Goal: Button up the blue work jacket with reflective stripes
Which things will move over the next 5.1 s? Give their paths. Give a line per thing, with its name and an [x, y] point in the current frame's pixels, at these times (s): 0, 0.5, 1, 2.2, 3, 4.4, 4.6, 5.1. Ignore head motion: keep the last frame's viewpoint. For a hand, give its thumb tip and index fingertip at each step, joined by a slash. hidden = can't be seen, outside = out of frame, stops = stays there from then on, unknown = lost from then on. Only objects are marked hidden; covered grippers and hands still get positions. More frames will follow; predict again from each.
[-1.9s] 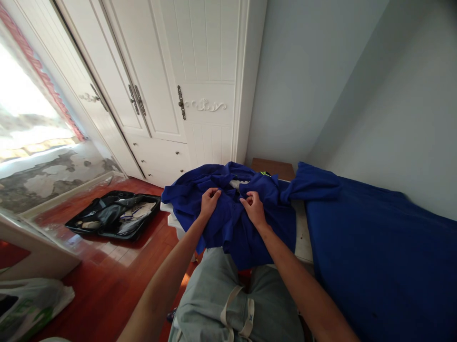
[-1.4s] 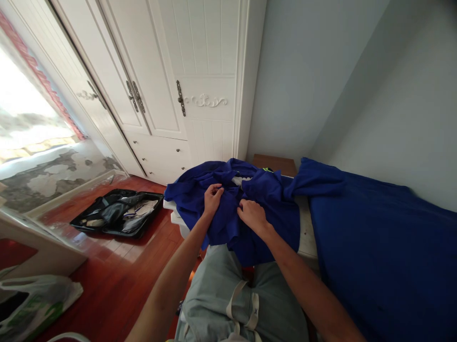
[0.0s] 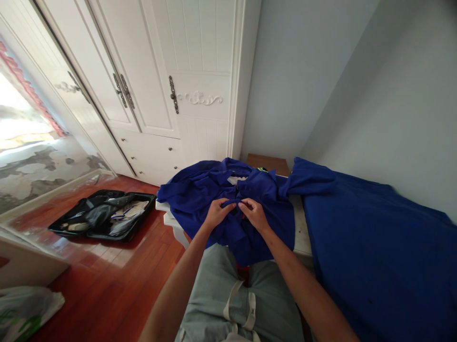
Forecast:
left hand: [236, 204]/[234, 206] [236, 207]/[233, 212] [232, 207]/[228, 212] [228, 204]/[225, 210] [224, 205]/[223, 211] [231, 205]/[228, 210] [234, 206]/[229, 211] [234, 211]/[232, 208]
right hand: [239, 205]/[238, 206] [240, 207]/[240, 212] [238, 208]/[234, 207] [234, 206]/[228, 204] [229, 201]/[224, 203] [232, 203]/[232, 204] [233, 202]/[234, 206] [233, 202]/[234, 208]

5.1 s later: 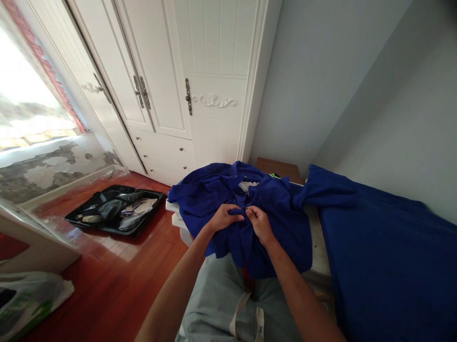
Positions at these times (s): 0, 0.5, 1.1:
left hand: [246, 218]/[243, 214] [242, 210]/[239, 208] [243, 209]/[238, 213]
right hand: [245, 209]/[245, 214] [243, 210]/[242, 212] [242, 214]/[238, 207]

